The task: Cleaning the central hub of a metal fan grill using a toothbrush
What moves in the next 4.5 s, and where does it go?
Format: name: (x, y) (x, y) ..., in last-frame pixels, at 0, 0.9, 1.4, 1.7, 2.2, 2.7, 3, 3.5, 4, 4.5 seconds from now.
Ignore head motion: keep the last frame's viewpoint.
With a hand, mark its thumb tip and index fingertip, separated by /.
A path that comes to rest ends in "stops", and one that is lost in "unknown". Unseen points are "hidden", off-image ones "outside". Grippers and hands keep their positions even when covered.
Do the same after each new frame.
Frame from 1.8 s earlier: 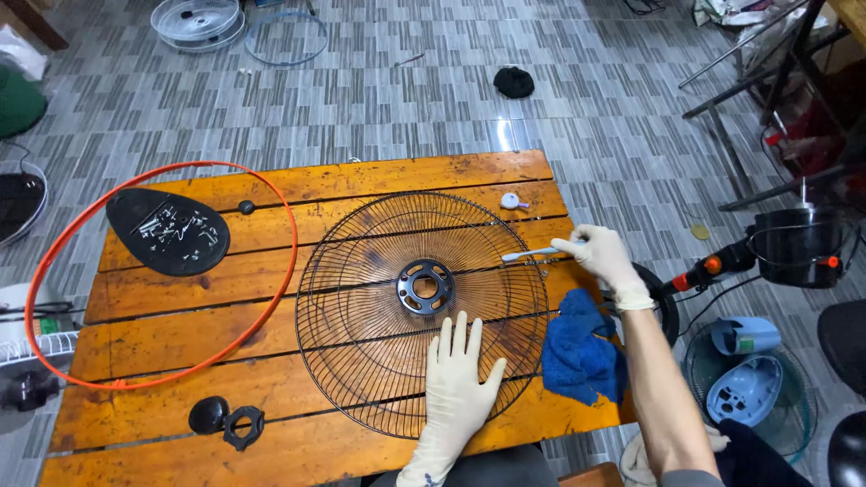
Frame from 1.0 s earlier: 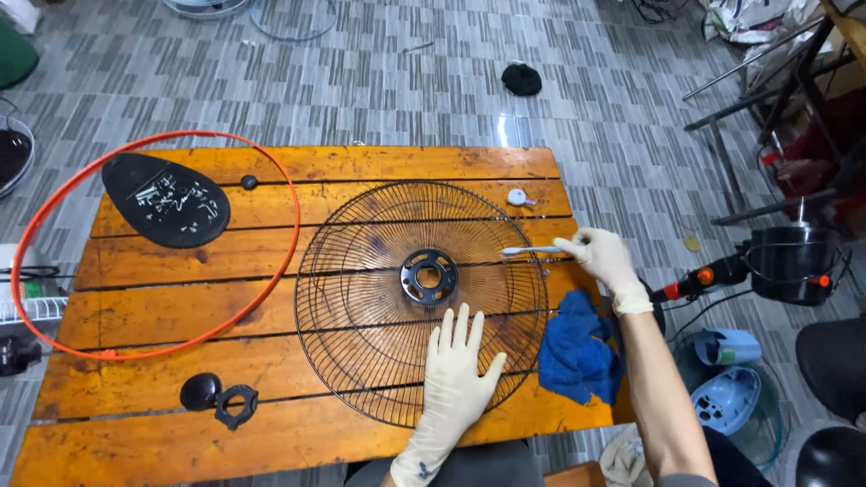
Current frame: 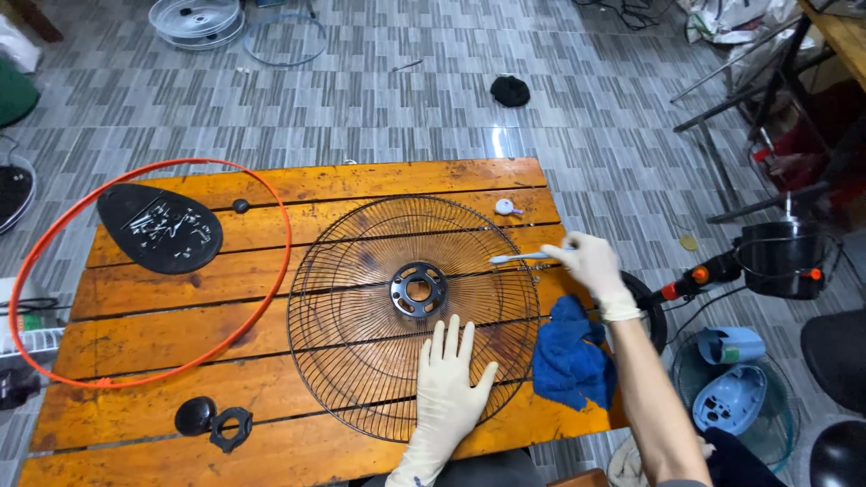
light blue toothbrush: (524, 256) (513, 253) (518, 252) (512, 253) (520, 244) (522, 244) (519, 241) (503, 248) (511, 244) (511, 245)
right hand: (542, 248)/(567, 257) (529, 243)/(555, 249) (533, 243)/(560, 249) (528, 243)/(554, 248) (535, 234)/(559, 242) (539, 232)/(566, 240) (535, 231)/(562, 239) (518, 236)/(545, 240) (526, 235)/(550, 244) (524, 236)/(545, 248)

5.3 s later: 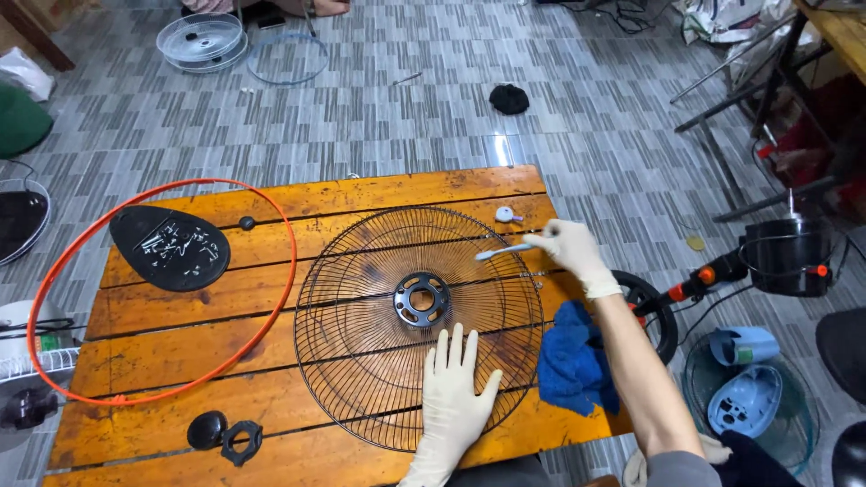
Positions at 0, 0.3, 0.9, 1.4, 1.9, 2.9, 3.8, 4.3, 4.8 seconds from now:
light blue toothbrush: (509, 249) (508, 246) (499, 250) (504, 265) (492, 272) (488, 274) (499, 257) stops
right hand: (523, 237)/(546, 246) (520, 234)/(543, 243) (512, 239)/(542, 247) (525, 279)/(545, 275) (501, 296)/(497, 269) (499, 298)/(491, 271) (509, 278)/(503, 257) stops

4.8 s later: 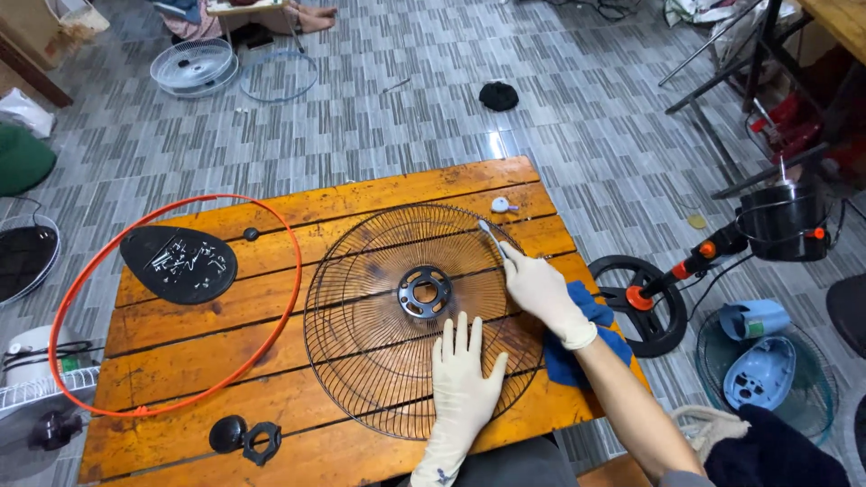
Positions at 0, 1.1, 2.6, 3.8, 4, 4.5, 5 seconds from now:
light blue toothbrush: (497, 243) (485, 243) (470, 235) (459, 241) (454, 251) (455, 237) (453, 233)
right hand: (507, 259)/(500, 242) (490, 262)/(478, 229) (475, 256)/(475, 234) (464, 258)/(460, 235) (461, 273)/(459, 248) (460, 259)/(459, 238) (457, 257)/(458, 236)

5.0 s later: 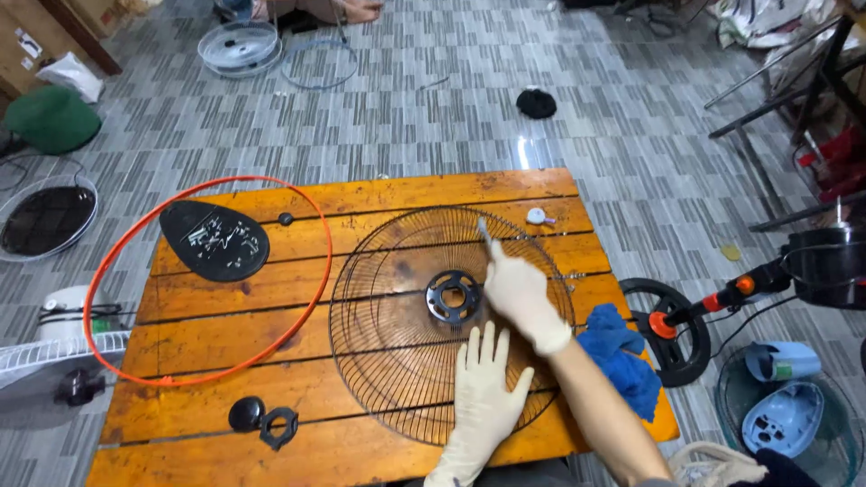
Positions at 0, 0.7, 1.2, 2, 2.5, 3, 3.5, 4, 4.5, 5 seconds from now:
light blue toothbrush: (489, 241) (489, 237) (483, 246) (475, 254) (474, 255) (466, 241) (459, 247) (457, 234) (457, 250) (454, 231)
right hand: (490, 266)/(493, 244) (493, 256)/(496, 234) (485, 270)/(486, 243) (480, 279)/(481, 253) (480, 282)/(478, 258) (473, 264)/(473, 241) (466, 277)/(463, 247) (462, 257)/(462, 233) (470, 283)/(464, 251) (461, 257)/(460, 231)

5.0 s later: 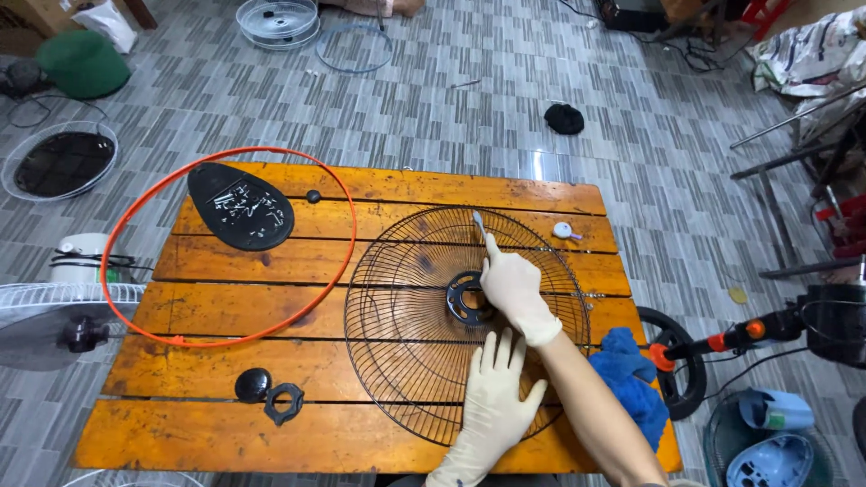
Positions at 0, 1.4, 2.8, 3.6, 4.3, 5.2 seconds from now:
light blue toothbrush: (483, 233) (462, 259) (470, 224) (473, 241) (465, 247) (457, 232)
right hand: (487, 260)/(489, 234) (469, 292)/(469, 261) (474, 249)/(477, 226) (480, 268)/(479, 244) (474, 276)/(470, 250) (466, 259)/(464, 234)

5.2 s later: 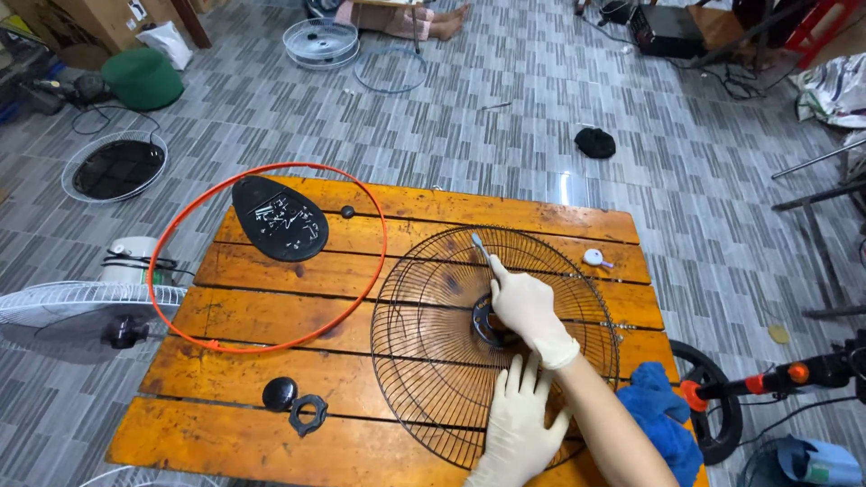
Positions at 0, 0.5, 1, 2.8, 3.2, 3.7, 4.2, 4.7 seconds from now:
light blue toothbrush: (486, 254) (494, 270) (486, 257) (677, 441) (679, 458) (668, 450) (540, 354) (487, 281)
right hand: (494, 282)/(492, 256) (500, 298)/(500, 272) (491, 284)/(491, 259) (682, 480)/(682, 445) outside/(680, 460) outside/(675, 462) (566, 387)/(560, 369) (497, 303)/(497, 283)

